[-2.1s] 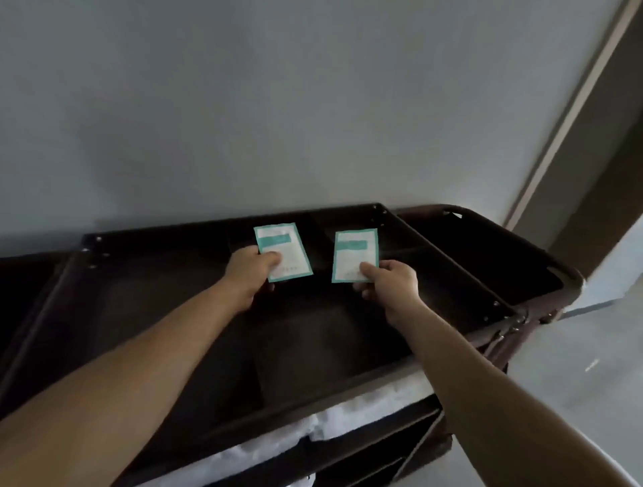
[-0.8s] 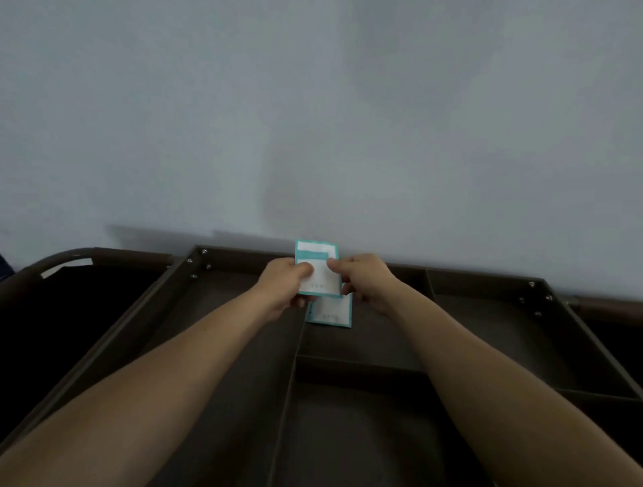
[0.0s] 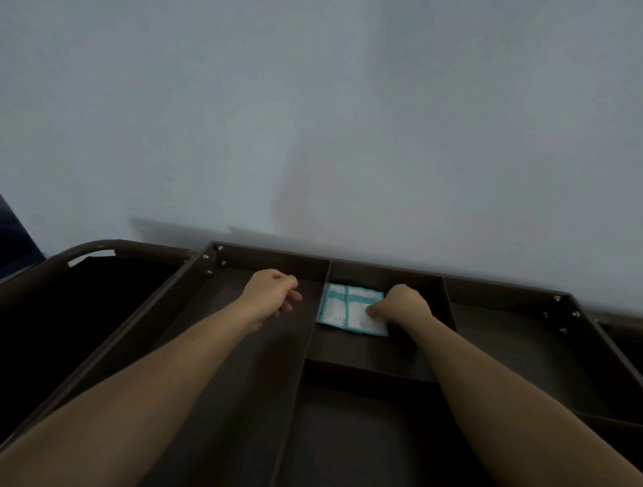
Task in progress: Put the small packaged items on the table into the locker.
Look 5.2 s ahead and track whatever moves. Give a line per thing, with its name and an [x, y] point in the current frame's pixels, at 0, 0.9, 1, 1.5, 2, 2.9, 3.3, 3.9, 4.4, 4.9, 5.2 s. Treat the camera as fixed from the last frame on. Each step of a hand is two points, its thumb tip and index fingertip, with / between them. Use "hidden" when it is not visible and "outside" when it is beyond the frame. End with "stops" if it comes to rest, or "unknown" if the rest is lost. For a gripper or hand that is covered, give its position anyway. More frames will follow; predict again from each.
small white sachet with teal border: hidden hidden hidden [63, 349] [63, 349] [63, 349] [63, 349] [57, 350] [46, 357] [14, 360] outside
small white sachet with teal border: hidden hidden hidden [89, 352] [89, 352] [89, 352] [89, 352] [89, 352] [87, 347] [72, 371] [29, 352]
left hand: [295, 281]/[295, 287] [131, 336]/[111, 304] [46, 356]/[23, 317] outside outside outside outside [39, 347]/[41, 352] [37, 353]/[42, 354] [5, 360]/[10, 353] outside
right hand: [369, 309]/[387, 308] [172, 316]/[205, 278] [93, 334]/[133, 284] outside outside outside [24, 339]/[50, 341] [49, 352]/[71, 346] [66, 348]/[78, 349] [62, 366]/[81, 361] [11, 353]/[20, 354]

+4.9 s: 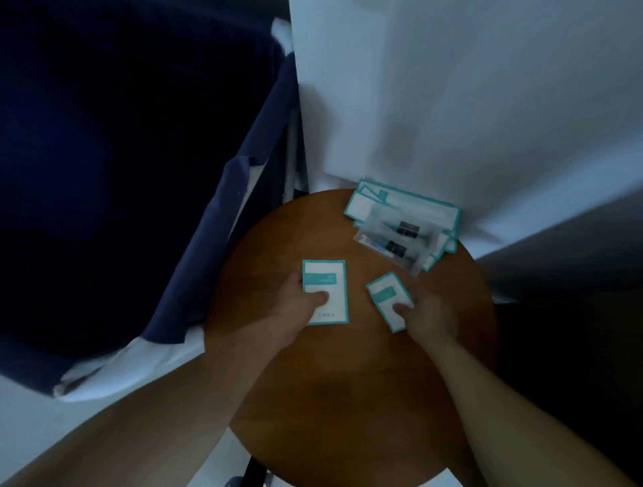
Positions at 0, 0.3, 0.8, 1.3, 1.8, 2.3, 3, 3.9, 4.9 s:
small white sachet with teal border: [391, 301] [402, 314] hidden hidden hidden hidden hidden outside outside
left hand: [326, 298]/[317, 282] [320, 310]/[315, 291] unknown
right hand: [396, 304]/[407, 292] [401, 328]/[410, 328] unknown

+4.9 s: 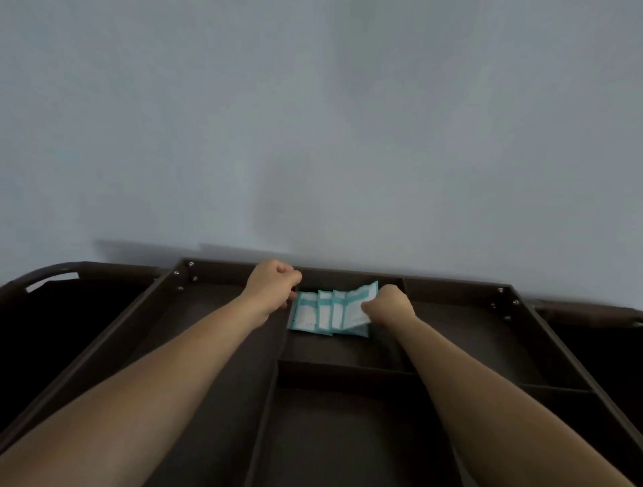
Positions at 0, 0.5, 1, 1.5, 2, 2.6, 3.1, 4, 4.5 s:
translucent packet with dark label: hidden hidden hidden hidden hidden hidden hidden [6, 360] [45, 373]
left hand: [298, 278]/[297, 276] [262, 284]/[260, 284] [236, 318]/[223, 299] [39, 430]/[29, 405] outside outside outside outside outside/[3, 377]
right hand: [369, 307]/[375, 308] [370, 314]/[381, 308] [276, 312]/[298, 298] [87, 397]/[135, 349] outside outside outside [4, 364]/[23, 364] [42, 382]/[60, 373]

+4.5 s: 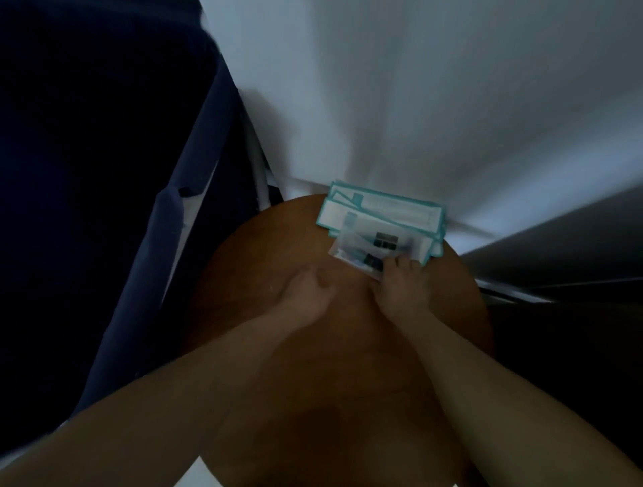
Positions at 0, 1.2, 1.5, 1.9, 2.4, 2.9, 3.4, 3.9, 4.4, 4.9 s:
translucent packet with dark label: [367, 261] [320, 278] [320, 271] [294, 286] outside hidden hidden hidden hidden hidden
translucent packet with dark label: [384, 241] [366, 269] [351, 279] [338, 257] [410, 378] hidden hidden hidden hidden hidden
left hand: [335, 283]/[324, 272] [317, 281]/[315, 282] [323, 274]/[316, 276] [305, 296]/[308, 290] outside/[333, 450] unknown
right hand: [377, 278]/[387, 263] [383, 276]/[383, 271] [371, 276]/[355, 268] [353, 255]/[376, 217] [350, 471]/[364, 437] unknown

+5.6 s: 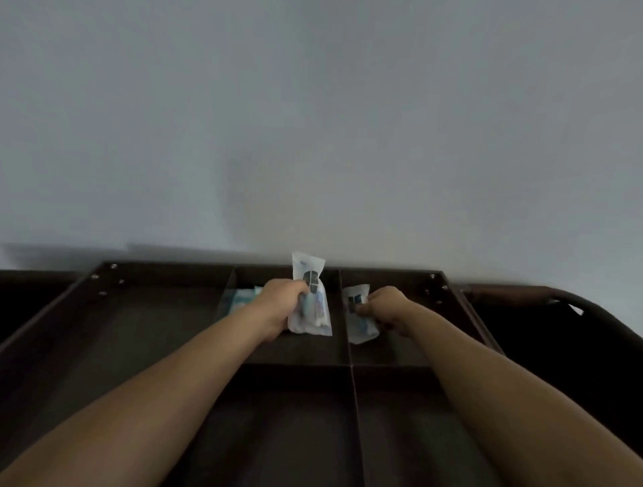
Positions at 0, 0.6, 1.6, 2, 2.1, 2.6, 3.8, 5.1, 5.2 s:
translucent packet with dark label: [310, 293] [329, 288] [396, 306] [389, 318] [391, 318] [394, 312] hidden hidden hidden
translucent packet with dark label: [360, 313] [350, 317] [348, 322] [348, 322] [348, 322] [348, 322] hidden hidden hidden
left hand: [306, 292]/[312, 293] [319, 285]/[326, 290] [355, 296]/[356, 297] [315, 301]/[315, 302] [318, 302]/[315, 304] [250, 330]/[230, 309] unknown
right hand: [358, 312]/[366, 316] [354, 303]/[370, 315] [389, 299]/[394, 299] [377, 311]/[389, 312] [379, 311]/[391, 314] [316, 299]/[330, 280] unknown

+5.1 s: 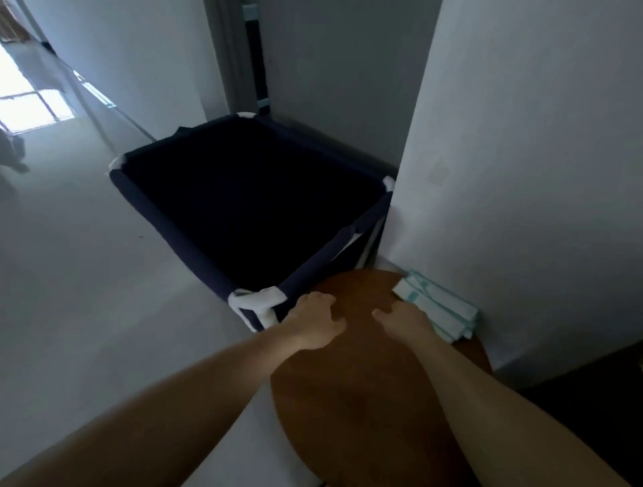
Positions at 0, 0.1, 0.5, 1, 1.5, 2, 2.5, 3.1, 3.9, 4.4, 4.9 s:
long white packet with teal border: [430, 310] [430, 310] [430, 310] [419, 312] [403, 307] [391, 311] [389, 303] [406, 295] hidden hidden hidden
long white packet with teal border: [430, 299] [430, 299] [430, 299] [430, 299] [430, 299] [423, 307] [421, 316] [447, 329] hidden hidden hidden
left hand: [346, 318]/[333, 296] [358, 307]/[346, 287] [388, 303]/[383, 311] [400, 310]/[398, 310] [406, 308]/[405, 312] [391, 313]/[397, 308] [392, 300]/[391, 300] [404, 290]/[409, 291] unknown
right hand: [370, 309]/[389, 312] [383, 304]/[398, 314] [432, 314]/[441, 315] [433, 326]/[442, 315] [404, 320]/[413, 321] [428, 327]/[442, 320] [418, 329]/[421, 330] [440, 340]/[448, 340] unknown

